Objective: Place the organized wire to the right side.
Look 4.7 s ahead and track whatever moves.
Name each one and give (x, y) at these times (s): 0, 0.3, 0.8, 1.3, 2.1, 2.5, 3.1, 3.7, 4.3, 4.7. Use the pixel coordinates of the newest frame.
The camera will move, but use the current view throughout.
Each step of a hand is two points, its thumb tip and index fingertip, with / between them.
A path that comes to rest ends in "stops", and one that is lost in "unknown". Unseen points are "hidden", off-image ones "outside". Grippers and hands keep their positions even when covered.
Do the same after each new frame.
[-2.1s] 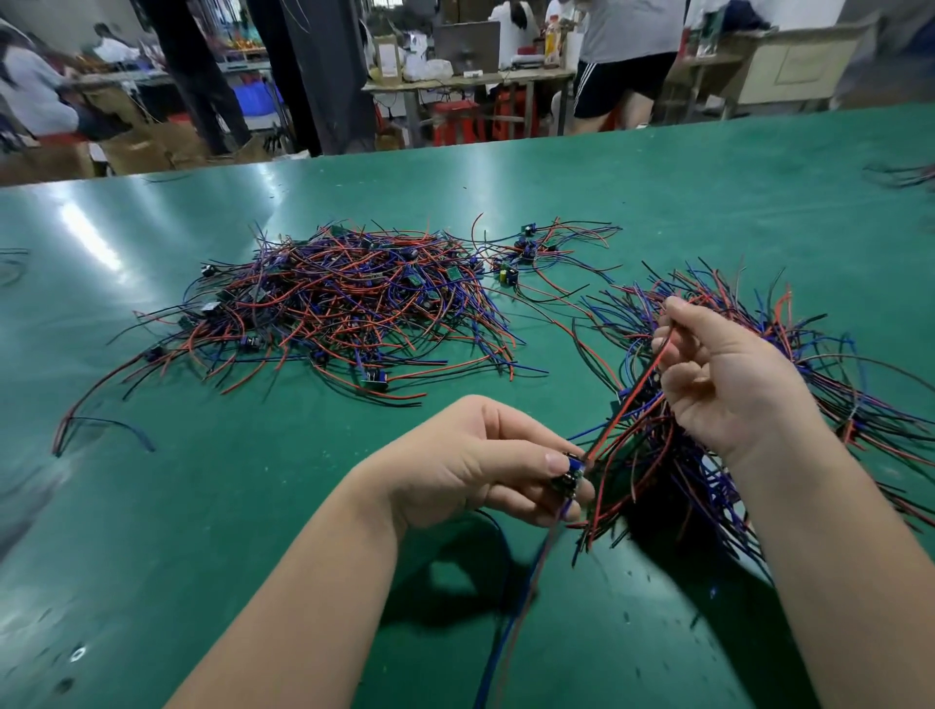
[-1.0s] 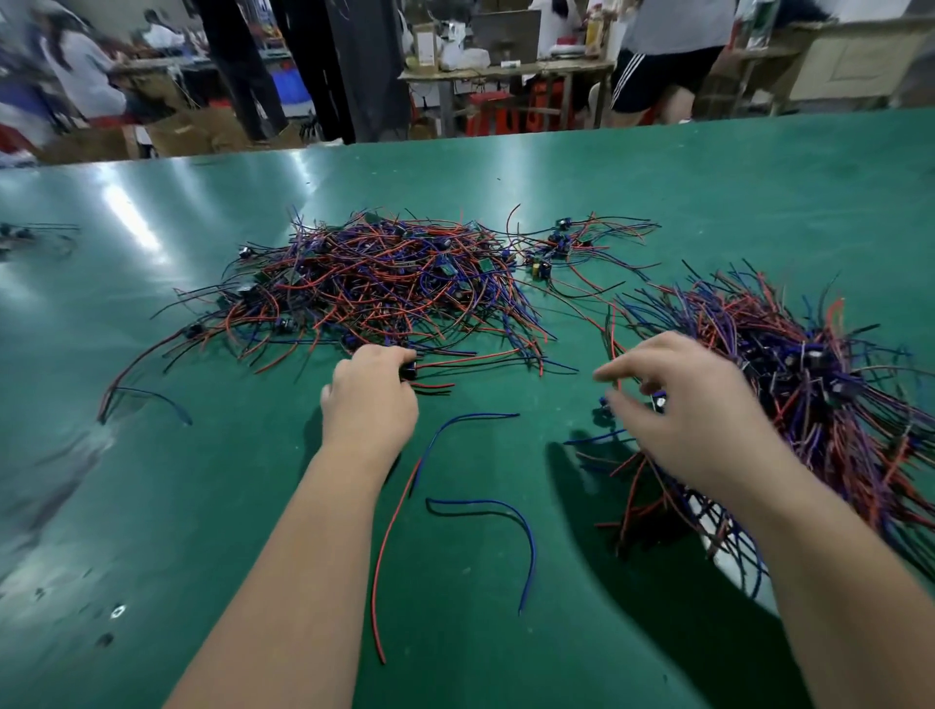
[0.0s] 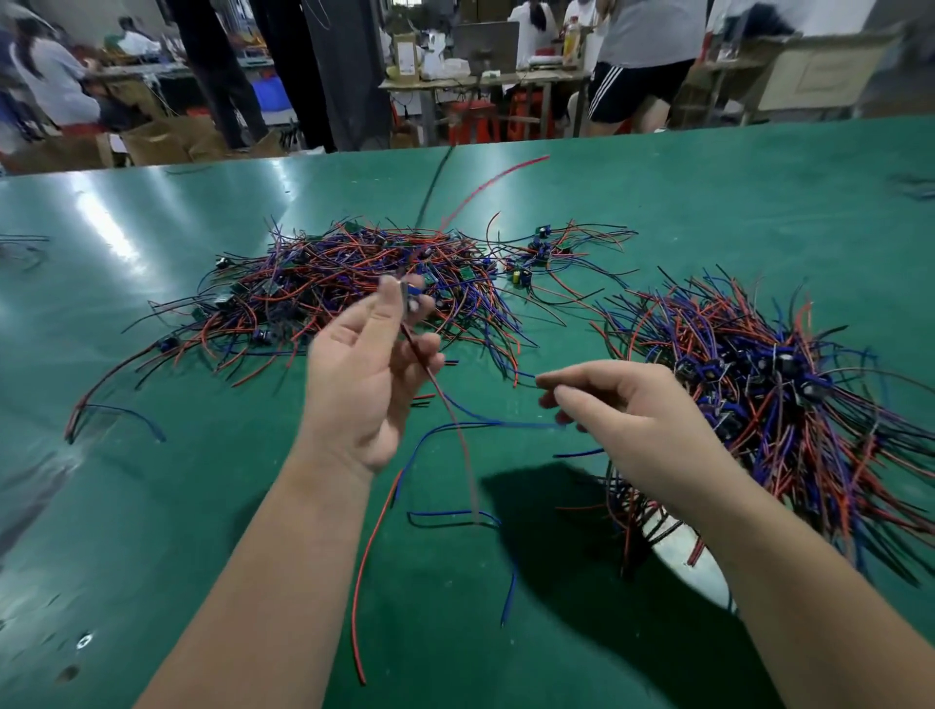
small circuit module with colored wires: (409, 297) (544, 387) (553, 398) (577, 436) (578, 456) (512, 357) (591, 385) (595, 502) (584, 372) hidden
left hand: (399, 282)/(428, 285) (535, 366)/(574, 382) (579, 419)/(563, 415) (598, 457)/(581, 451) (591, 467)/(600, 453) (542, 369)/(514, 359) (554, 405)/(566, 377) (599, 526)/(581, 499) (490, 345)/(496, 380) (378, 371)/(367, 386)
right hand: (553, 390)/(530, 385) (563, 375)/(538, 367) (552, 383)/(562, 395) (609, 349)/(612, 351) (723, 280)/(681, 312) (581, 369)/(560, 388) (603, 346)/(605, 352) (671, 308)/(678, 327) (556, 389)/(556, 348) (649, 360)/(651, 324)

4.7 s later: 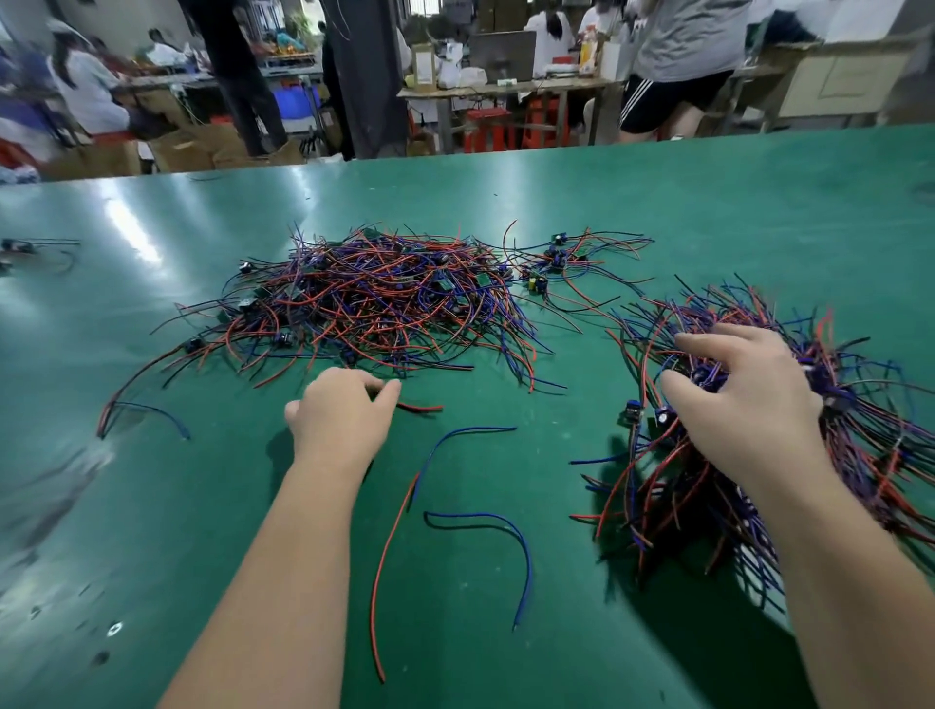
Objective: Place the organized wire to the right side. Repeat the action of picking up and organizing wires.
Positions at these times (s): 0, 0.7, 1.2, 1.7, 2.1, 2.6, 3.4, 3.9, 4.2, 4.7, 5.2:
small circuit module with colored wires: (349, 355) (348, 364) (511, 276) (597, 381) (576, 418) (581, 421) (558, 361) (590, 368) (578, 392) (571, 445) (533, 402)
left hand: (395, 376)/(384, 390) (311, 395)/(317, 398) (467, 347)/(467, 341) (522, 416)/(527, 414) (579, 407)/(582, 416) (590, 440)/(592, 442) (562, 394)/(543, 374) (575, 432)/(573, 391) (593, 429)/(585, 418) (580, 483)/(560, 457) (563, 428)/(539, 418)
right hand: (665, 369)/(668, 333) (649, 374)/(628, 347) (587, 378)/(565, 369) (626, 349)/(607, 338) (582, 388)/(571, 375) (567, 399)/(577, 398) (615, 379)/(615, 357) (594, 371)/(586, 372) (577, 397)/(575, 402) (697, 318)/(717, 322) (691, 316)/(694, 314)

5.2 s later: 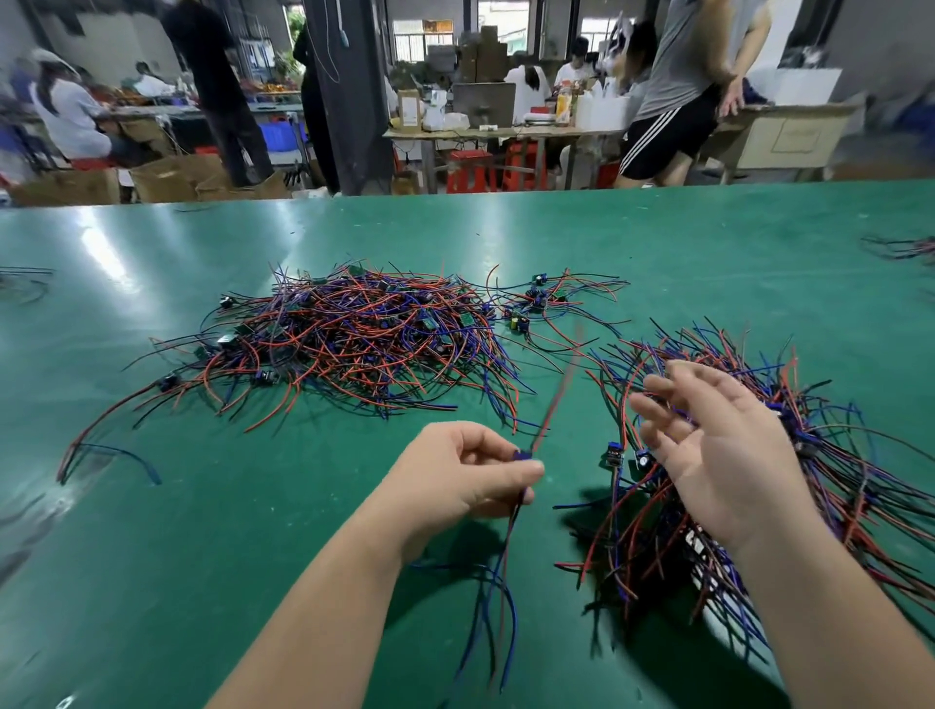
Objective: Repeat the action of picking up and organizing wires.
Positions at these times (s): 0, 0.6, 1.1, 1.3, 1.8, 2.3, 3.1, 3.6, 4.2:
short red wire: hidden hidden (305, 391) (305, 391) (308, 398) (340, 376) (546, 437) (545, 288) hidden
left hand: (549, 476)/(524, 464) (383, 395)/(387, 396) (303, 423)/(315, 418) (312, 416)/(307, 409) (299, 416)/(306, 430) (326, 382)/(337, 386) (510, 447)/(514, 456) (409, 380)/(413, 402) (340, 373)/(354, 392)
right hand: (668, 366)/(671, 364) (685, 419)/(694, 363) (620, 437)/(606, 386) (614, 439)/(596, 392) (606, 443)/(585, 407) (596, 436)/(579, 419) (579, 403)/(579, 406) (549, 262)/(564, 265) (348, 385)/(365, 332)

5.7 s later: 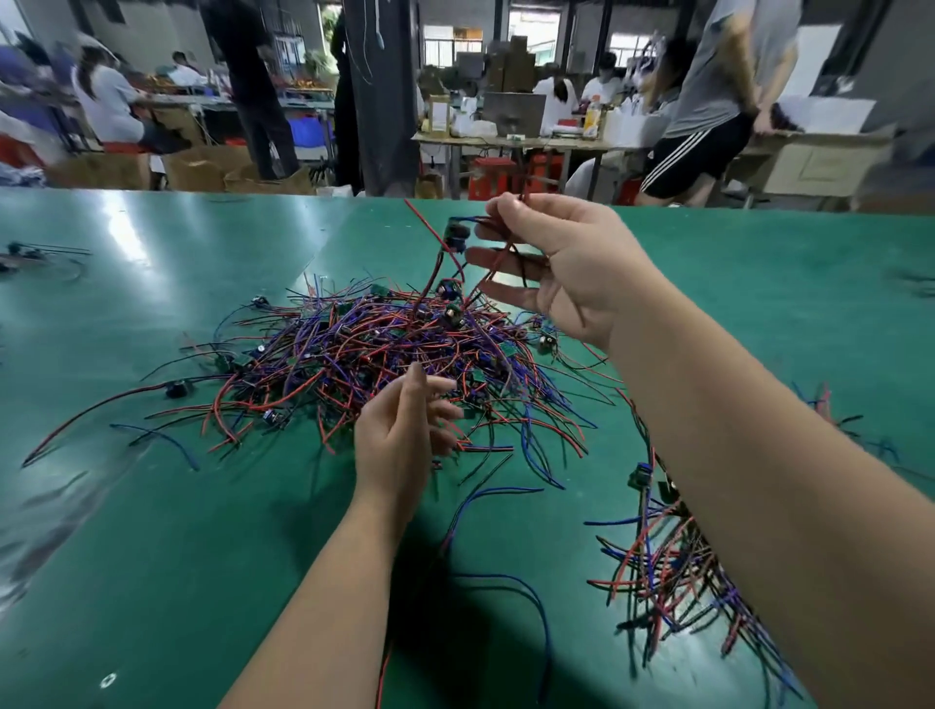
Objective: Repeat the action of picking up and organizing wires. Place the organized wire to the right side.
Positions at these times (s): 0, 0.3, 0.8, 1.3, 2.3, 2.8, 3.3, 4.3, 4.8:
small circuit module with colored wires: (457, 234) (439, 352) (392, 396) (386, 322) (683, 396) (588, 499) (590, 499) (560, 409) (581, 472)
small circuit module with colored wires: (450, 291) (477, 343) (517, 418) (556, 451) stops
left hand: (417, 359)/(455, 387) (393, 342)/(478, 366) (380, 359)/(400, 362) (398, 345)/(423, 335) (406, 384)/(413, 433) (625, 499)/(585, 495) (605, 483)/(598, 498) (562, 404)/(535, 415) (604, 444)/(599, 445)
right hand: (493, 202)/(489, 212) (469, 361)/(462, 341) (523, 453)/(519, 415) (546, 462)/(562, 397) (721, 382)/(671, 388) (558, 429)/(596, 474) (593, 447)/(588, 455) (581, 448)/(567, 432) (596, 438)/(605, 442)

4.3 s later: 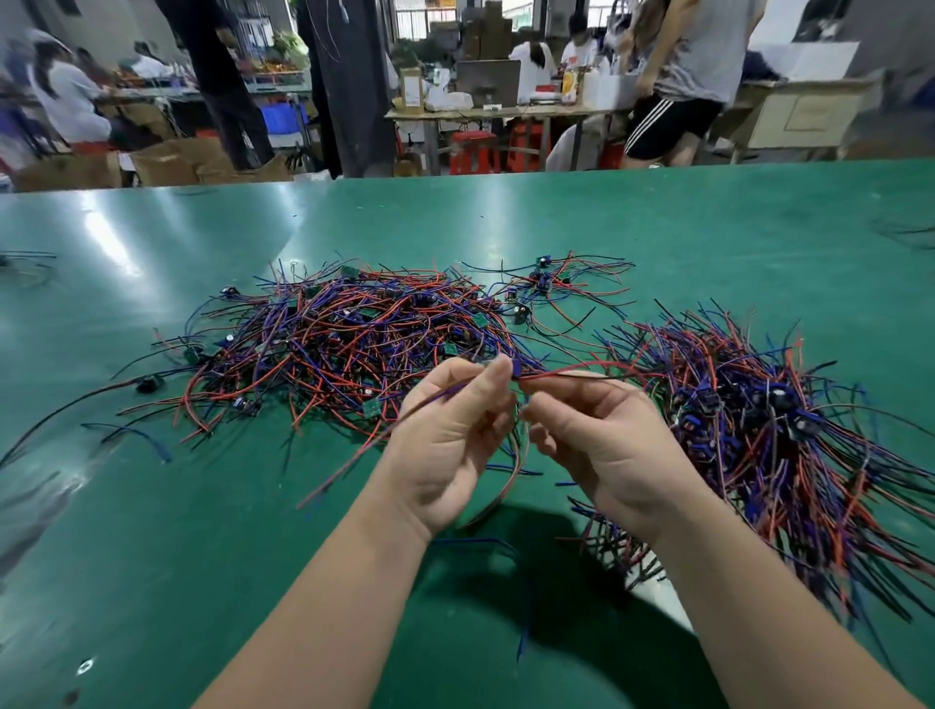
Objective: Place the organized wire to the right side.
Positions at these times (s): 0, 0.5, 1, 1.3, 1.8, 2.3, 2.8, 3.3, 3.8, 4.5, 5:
small circuit module with colored wires: (510, 371) (537, 433) (545, 532) (516, 422) hidden hidden hidden hidden hidden hidden hidden
small circuit module with colored wires: (511, 415) (511, 415) (511, 415) (511, 416) (510, 417) (564, 355) (561, 408) (503, 351) (556, 390) (550, 427) (546, 495)
left hand: (509, 365)/(486, 379) (556, 403)/(553, 405) (580, 515)/(568, 507) (521, 401)/(512, 408) (549, 462)/(541, 437) (553, 400)/(584, 389) (591, 426)/(549, 453) (498, 355)/(531, 366) (570, 397)/(574, 428) (563, 440)/(561, 438) (555, 532)/(565, 490)
right hand: (532, 409)/(519, 395) (550, 399)/(560, 402) (667, 330)/(661, 334) (515, 438)/(521, 394) (645, 378)/(672, 328) (577, 351)/(534, 399) (574, 390)/(579, 377) (535, 444)/(544, 425) (571, 394)/(549, 384) (566, 391)/(568, 399) (686, 333)/(661, 332)

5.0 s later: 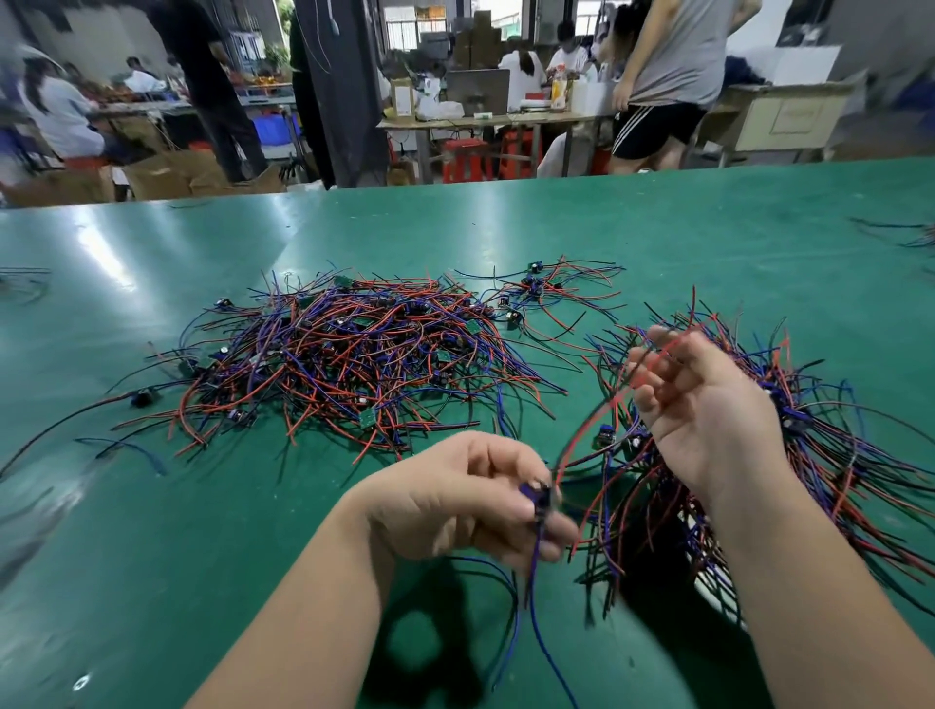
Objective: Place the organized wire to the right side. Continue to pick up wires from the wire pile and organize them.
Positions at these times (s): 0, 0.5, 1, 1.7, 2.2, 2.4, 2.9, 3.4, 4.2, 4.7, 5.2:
small circuit module with colored wires: (538, 497) (508, 389) (520, 391) (572, 420) (586, 528) (570, 551) (539, 413) hidden hidden hidden hidden
small circuit module with red and black wires: (366, 416) (366, 416) (366, 416) (366, 416) (366, 416) (366, 416) (366, 416) (372, 403) (518, 385) (563, 374) (538, 293)
left hand: (546, 533)/(555, 491) (520, 387)/(505, 390) (539, 389)/(518, 395) (550, 402)/(575, 423) (592, 551)/(572, 539) (578, 568)/(561, 552) (546, 449)/(540, 423) (388, 397)/(365, 386) (510, 384)/(537, 393) (484, 371)/(502, 394) (389, 398)/(377, 399)
right hand: (673, 335)/(649, 334) (507, 426)/(514, 400) (543, 391)/(540, 382) (565, 382)/(547, 385) (612, 354)/(598, 372) (654, 341)/(628, 347) (539, 400)/(537, 389) (643, 370)/(646, 329) (526, 437)/(518, 367) (564, 356)/(575, 358) (573, 281)/(567, 283)

